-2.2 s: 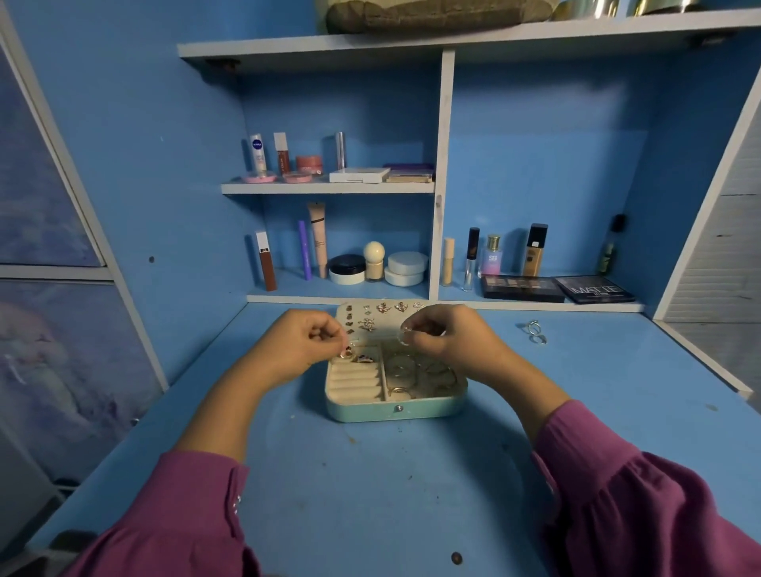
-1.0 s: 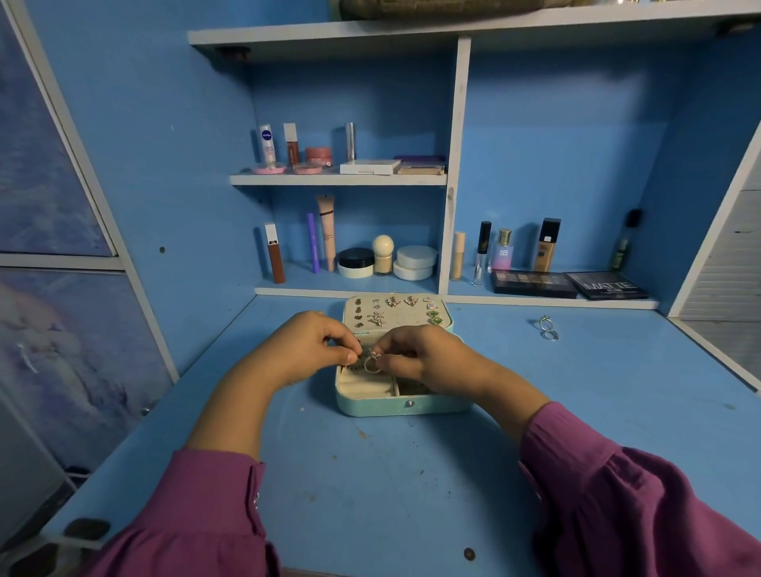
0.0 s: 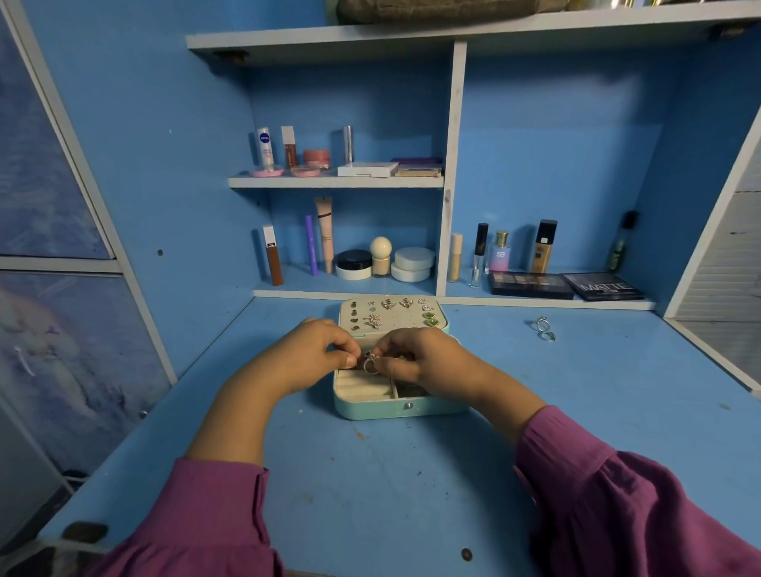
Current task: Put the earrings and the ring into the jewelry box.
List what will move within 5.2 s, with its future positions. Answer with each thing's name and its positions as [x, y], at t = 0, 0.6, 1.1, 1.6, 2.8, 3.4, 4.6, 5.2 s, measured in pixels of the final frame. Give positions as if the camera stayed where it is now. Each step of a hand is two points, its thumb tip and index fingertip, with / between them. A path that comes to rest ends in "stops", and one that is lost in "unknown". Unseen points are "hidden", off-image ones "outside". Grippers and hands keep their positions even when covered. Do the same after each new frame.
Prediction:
ornate silver ring: [371, 364] [371, 364] [375, 362] [371, 371] [387, 373] stops
left hand: [354, 360]/[362, 361] [347, 354]/[356, 363] [355, 368]/[360, 364] [359, 379]/[364, 375] [332, 326]/[338, 333] [350, 324]/[347, 350] [504, 310]/[510, 317] [540, 315]/[531, 313]
right hand: [370, 362]/[369, 361] [370, 363]/[369, 361] [378, 362]/[366, 352] [374, 371]/[360, 362] [452, 320]/[444, 320] [467, 332]/[462, 350] [552, 327]/[553, 338] [548, 332]/[553, 342]

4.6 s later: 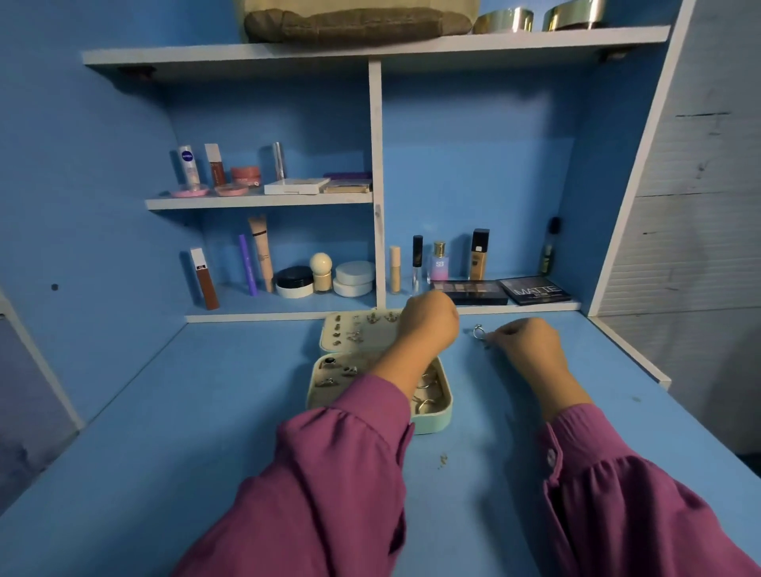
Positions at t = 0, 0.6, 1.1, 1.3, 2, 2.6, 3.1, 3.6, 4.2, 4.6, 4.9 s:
silver flower ring: [478, 332] [483, 335] [440, 306] [392, 309] [334, 384] [332, 400] stops
thin silver ring: [487, 344] [488, 343] [480, 324] [447, 312] [354, 389] [350, 400] [349, 408] stops
left hand: [441, 321]/[447, 327] [477, 322]/[470, 320] [434, 292]/[432, 303] [388, 296]/[392, 305] [334, 379]/[339, 376] [330, 409]/[335, 401] [330, 407]/[335, 400] [330, 406]/[334, 398] [331, 405]/[333, 400] [320, 353]/[324, 347] [308, 326]/[314, 319]
right hand: [486, 334]/[488, 345] [483, 339]/[489, 349] [476, 321]/[484, 322] [447, 311]/[449, 311] [352, 393]/[354, 389] [343, 403]/[344, 399] [345, 408]/[337, 404] [346, 403]/[341, 400] [347, 408]/[347, 407] [416, 317]/[416, 320] [431, 317]/[426, 318]

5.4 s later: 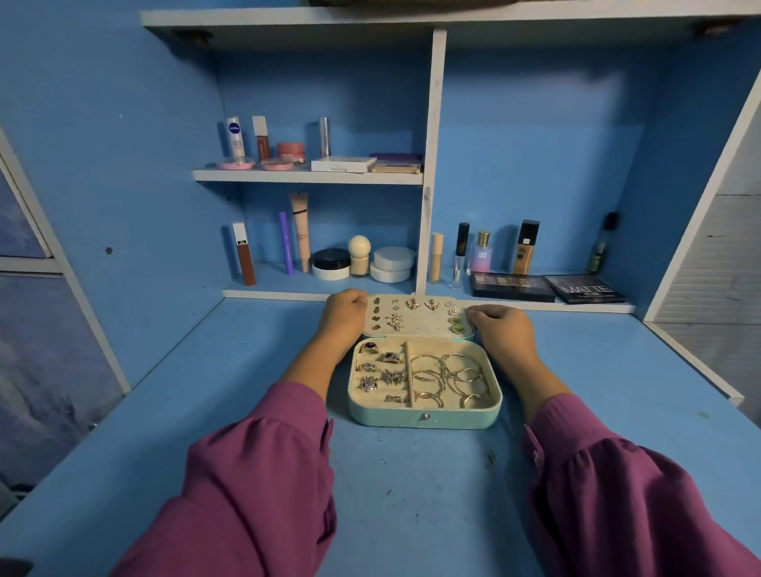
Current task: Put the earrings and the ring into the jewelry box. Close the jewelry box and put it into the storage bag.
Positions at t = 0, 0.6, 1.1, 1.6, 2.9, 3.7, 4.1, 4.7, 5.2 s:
mint green jewelry box: [423, 377] [423, 375] [424, 377] [425, 381] [424, 369] [426, 371] [426, 375] [425, 380] [429, 357]
left hand: [359, 297]/[366, 292] [362, 304]/[363, 300] [359, 320]/[360, 311] [359, 327]/[362, 330] [351, 308]/[361, 314] [343, 289]/[352, 312] [356, 313]/[348, 326] [359, 344]/[348, 348] [362, 316]/[360, 338]
right hand: [473, 308]/[468, 307] [469, 314]/[466, 319] [479, 321]/[475, 324] [483, 331]/[477, 336] [480, 323]/[473, 312] [490, 306]/[485, 319] [496, 335]/[488, 334] [494, 358]/[485, 362] [495, 336]/[486, 349]

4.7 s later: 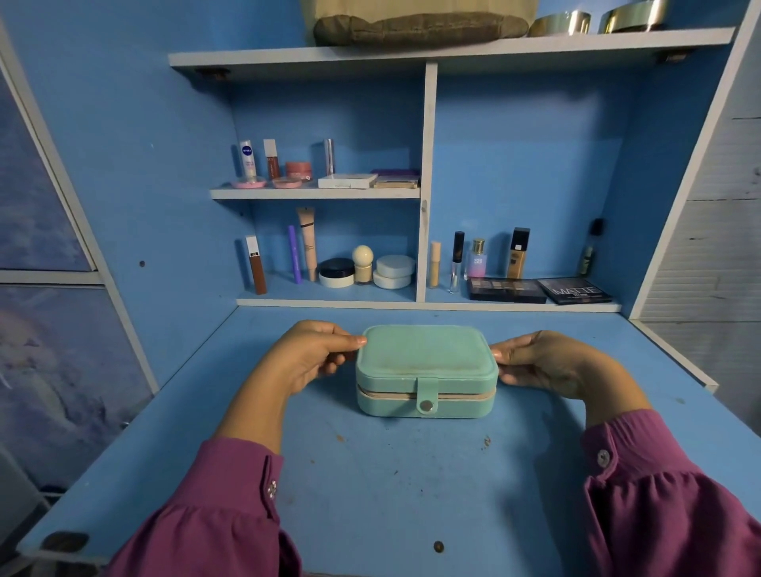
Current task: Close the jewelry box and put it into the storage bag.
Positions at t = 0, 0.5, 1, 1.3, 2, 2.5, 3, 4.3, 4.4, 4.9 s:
mint green jewelry box: [426, 371] [428, 352] [435, 334] [436, 334] [436, 321] stops
left hand: [366, 344]/[355, 347] [367, 318]/[366, 340] [400, 315]/[399, 320] [400, 316]/[397, 298] [413, 341]/[407, 301] [409, 344]/[409, 299] [410, 343]/[407, 299] [417, 342]/[415, 303] stops
right hand: [488, 354]/[481, 358] [489, 334]/[481, 346] [474, 321]/[475, 331] [475, 321]/[480, 311] [455, 337]/[463, 301] [453, 347]/[465, 300] [438, 347]/[445, 299] [435, 325]/[448, 309] [433, 331]/[451, 311] [431, 331]/[452, 312]

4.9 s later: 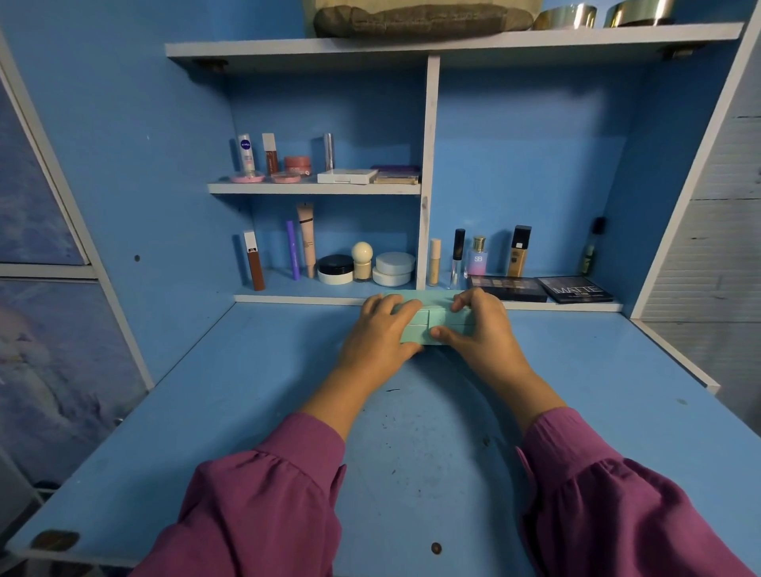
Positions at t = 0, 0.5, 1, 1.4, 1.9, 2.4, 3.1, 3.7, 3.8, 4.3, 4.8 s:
mint green jewelry box: [433, 318] [435, 326] [474, 325] [491, 326] stops
beige printed storage bag: [421, 17] [421, 17] [421, 17] [421, 17] [421, 17] [421, 17] outside outside outside outside [328, 181]
left hand: [418, 342]/[413, 300] [413, 354]/[388, 312] [459, 344]/[427, 326] [476, 346]/[442, 325] [443, 272]/[423, 277] [396, 1]/[379, 31] outside outside outside [209, 43]/[227, 52] [218, 251]/[225, 256]
right hand: [431, 330]/[452, 310] [466, 310]/[477, 309] [508, 307]/[514, 316] [526, 309]/[529, 319] [490, 275]/[508, 260] [491, 12]/outside outside outside outside [471, 60]/[534, 20] [402, 249]/[475, 199]

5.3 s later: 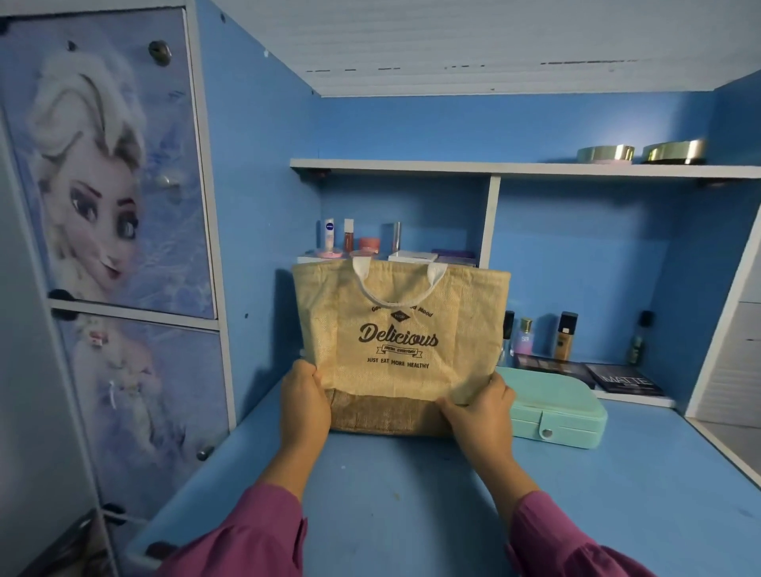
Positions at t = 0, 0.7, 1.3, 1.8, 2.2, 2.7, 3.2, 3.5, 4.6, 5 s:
beige printed storage bag: [400, 347] [403, 359] [393, 390] [402, 354] [410, 368] [408, 374] [409, 373] [408, 373] [405, 373] [395, 376]
left hand: [308, 376]/[317, 381] [381, 256]/[372, 248] [386, 287]/[374, 283] [422, 281]/[417, 295] [433, 325]/[438, 335] [441, 331]/[447, 332] [436, 327]/[442, 332] [453, 347]/[433, 346] [449, 324]/[430, 333] [444, 335]/[464, 326]
right hand: [439, 399]/[487, 374] [516, 303]/[502, 308] [470, 302]/[463, 323] [469, 308]/[460, 300] [487, 350]/[490, 366] [506, 356]/[501, 373] [487, 358]/[492, 367] [485, 356]/[486, 369] [352, 423]/[359, 414] [429, 386]/[433, 368]

